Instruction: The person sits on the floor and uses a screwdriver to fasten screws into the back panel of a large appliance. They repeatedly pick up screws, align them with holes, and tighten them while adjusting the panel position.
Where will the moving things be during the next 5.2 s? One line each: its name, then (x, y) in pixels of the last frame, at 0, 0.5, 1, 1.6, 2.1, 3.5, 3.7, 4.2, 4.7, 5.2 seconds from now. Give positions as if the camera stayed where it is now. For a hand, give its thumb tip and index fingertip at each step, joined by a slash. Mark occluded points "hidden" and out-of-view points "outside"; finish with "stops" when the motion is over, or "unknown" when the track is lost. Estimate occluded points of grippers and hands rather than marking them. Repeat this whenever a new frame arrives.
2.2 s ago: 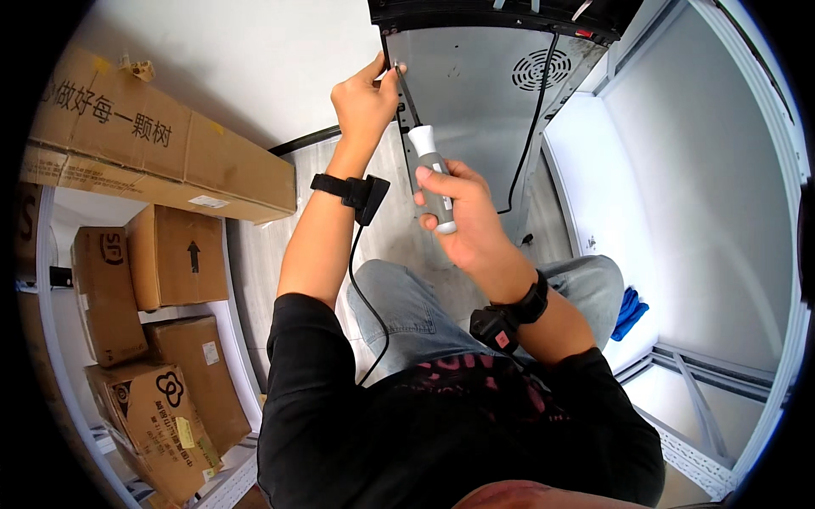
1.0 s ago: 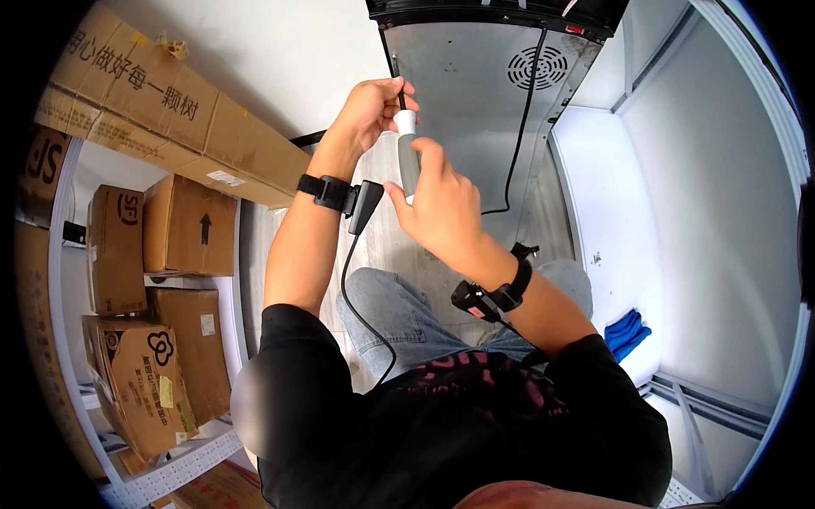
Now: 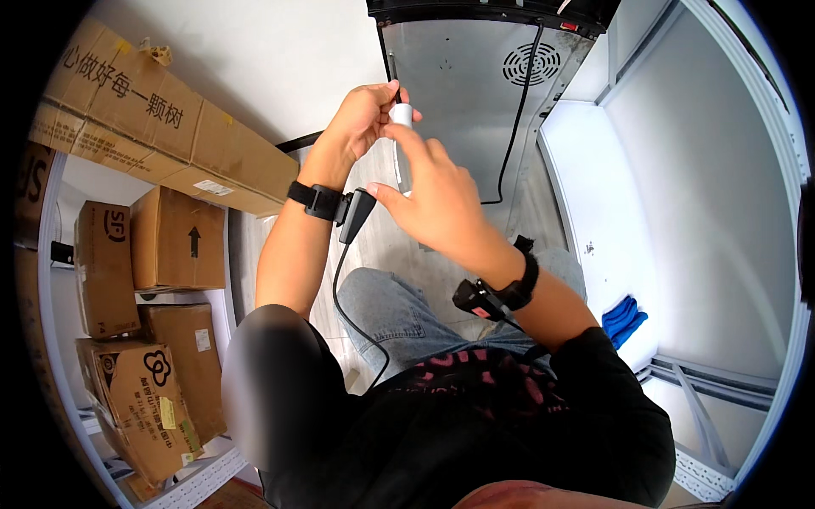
grey and white screwdriver: (401, 118) (395, 123) (399, 115) (404, 117) (406, 118) (419, 117) (414, 120) (403, 144) (595, 188) (614, 240)
left hand: (393, 80)/(407, 98) (392, 92)/(404, 106) (388, 87)/(407, 98) (399, 100)/(414, 107) (402, 100)/(410, 110) (410, 108)/(425, 105) (405, 106)/(422, 104) (399, 97)/(425, 97) (583, 163)/(587, 177) (580, 240)/(580, 236)
right hand: (391, 171)/(393, 135) (382, 180)/(385, 146) (389, 165)/(391, 128) (388, 178)/(390, 143) (387, 178)/(392, 139) (423, 139)/(418, 152) (418, 147)/(422, 154) (410, 180)/(419, 174) (605, 221)/(603, 200) (606, 254)/(609, 249)

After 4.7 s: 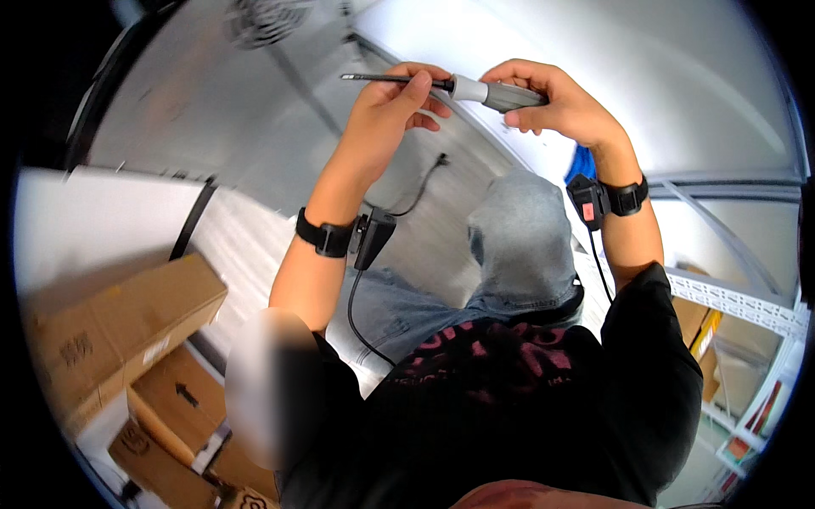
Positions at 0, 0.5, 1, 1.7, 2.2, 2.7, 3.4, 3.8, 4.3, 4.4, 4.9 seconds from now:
grey and white screwdriver: (465, 89) (530, 106) (509, 122) (518, 127) (518, 128) (517, 125) (485, 91) (423, 78) (429, 96) stops
left hand: (426, 72)/(447, 82) (493, 128)/(491, 124) (499, 137)/(496, 132) (503, 135)/(498, 132) (495, 142)/(495, 128) (488, 138)/(490, 130) (450, 122)/(451, 122) (354, 111)/(357, 104) (337, 93)/(345, 86) stops
right hand: (505, 122)/(487, 96) (529, 125)/(530, 117) (511, 134)/(516, 124) (513, 138)/(520, 131) (513, 139)/(520, 132) (512, 138)/(519, 131) (493, 106)/(490, 95) (457, 88)/(441, 72) (458, 114)/(448, 93) stops

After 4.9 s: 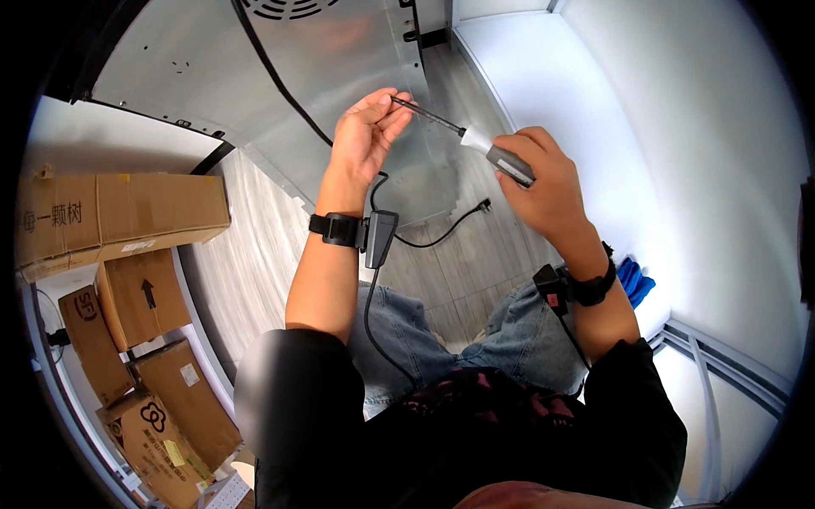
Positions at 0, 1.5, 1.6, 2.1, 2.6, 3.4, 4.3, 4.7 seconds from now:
grey and white screwdriver: (475, 140) (453, 109) (451, 107) (437, 109) (443, 105) stops
small silver screw: (390, 97) (408, 23) stops
left hand: (382, 95)/(393, 90) (403, 29)/(414, 30) (402, 28)/(413, 30) (414, 45)/(429, 50) (421, 45)/(438, 56) (427, 58)/(439, 69) (428, 52)/(445, 60) (426, 55)/(435, 59)
right hand: (506, 172)/(500, 142) (457, 139)/(471, 130) (456, 138)/(469, 130) (453, 135)/(451, 134) (456, 141)/(456, 142) (458, 139)/(460, 133) (451, 142)/(446, 146) (453, 141)/(450, 145)

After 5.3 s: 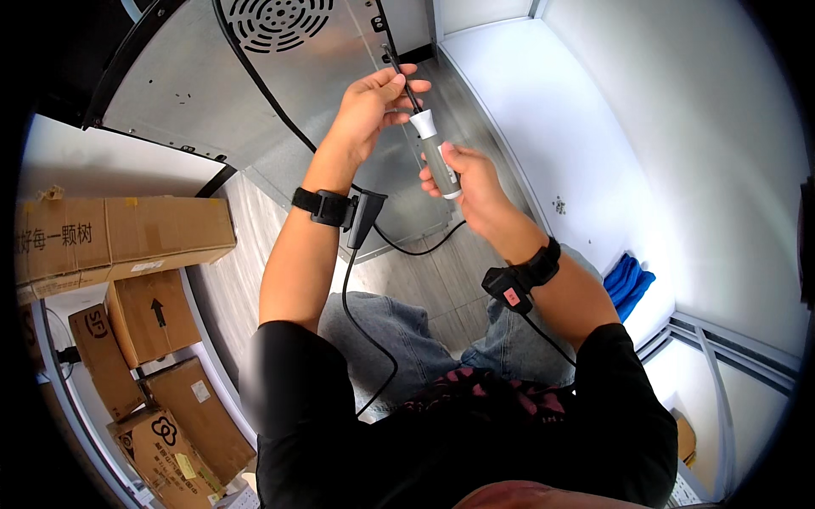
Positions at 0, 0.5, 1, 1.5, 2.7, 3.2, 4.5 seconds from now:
grey and white screwdriver: (424, 125) (423, 128) (559, 101) (597, 204) (528, 145) (489, 149) (417, 89)
small silver screw: hidden hidden hidden hidden (432, 105) (404, 109) (371, 8)
left hand: (405, 75)/(414, 74) (407, 77)/(404, 86) (477, 121)/(479, 125) (537, 205)/(539, 196) (421, 104)/(435, 106) (392, 102)/(407, 105) (364, 13)/(384, 13)
right hand: (436, 144)/(432, 156) (438, 140)/(427, 160) (575, 126)/(571, 125) (596, 221)/(597, 217) (551, 170)/(548, 156) (513, 180)/(514, 161) (434, 122)/(431, 122)

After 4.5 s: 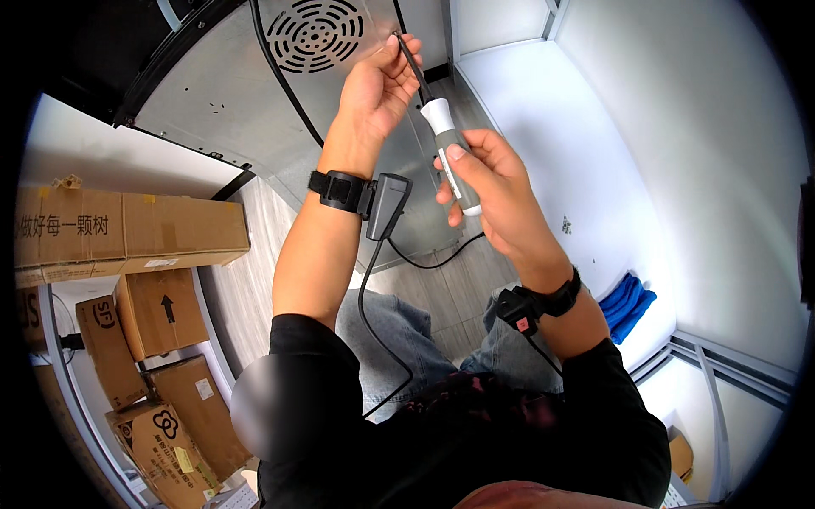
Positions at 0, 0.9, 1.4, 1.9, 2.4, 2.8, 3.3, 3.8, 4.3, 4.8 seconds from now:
left hand: (390, 38)/(407, 39) (425, 57)/(437, 69) (430, 74)/(446, 84) (439, 85)/(455, 98) (434, 81)/(450, 98) (433, 80)/(452, 92) (429, 79)/(447, 93) (430, 81)/(446, 88) stops
right hand: (452, 149)/(449, 147) (457, 187)/(500, 161) (460, 177)/(486, 166) (458, 187)/(494, 174) (444, 184)/(488, 168) (455, 180)/(490, 168) (460, 179)/(487, 180) (458, 171)/(462, 187) (476, 161)/(459, 180) (470, 164)/(459, 183)

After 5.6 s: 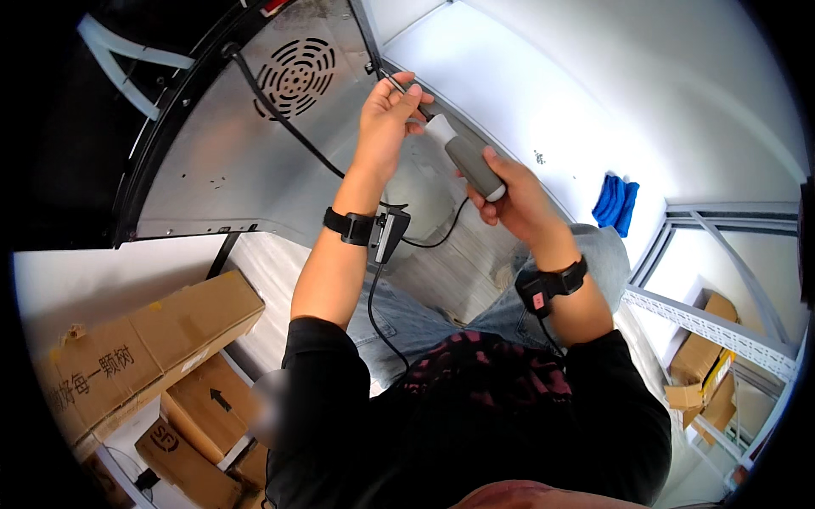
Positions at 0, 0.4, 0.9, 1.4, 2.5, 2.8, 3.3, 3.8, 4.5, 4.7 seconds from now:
grey and white screwdriver: (439, 129) (564, 82) (567, 131) (570, 137) (481, 170) (476, 186) (345, 257) (288, 266) (275, 261) (277, 263)
small silver screw: hidden hidden hidden (530, 154) (409, 217) (383, 226) (278, 247) (225, 213) (207, 230) (209, 227)
left hand: (416, 86)/(416, 79) (502, 124)/(501, 121) (527, 160)/(526, 153) (526, 151)/(527, 148) (400, 219)/(404, 217) (374, 230)/(378, 227) (273, 251)/(279, 245) (223, 219)/(234, 211) (225, 220)/(241, 212) (228, 219)/(244, 214)
right hand: (491, 146)/(465, 172) (600, 105)/(585, 105) (587, 142)/(579, 140) (584, 146)/(578, 149) (511, 166)/(503, 155) (508, 188)/(499, 172) (386, 264)/(375, 251) (314, 304)/(320, 275) (291, 289)/(299, 283) (293, 292)/(303, 286)

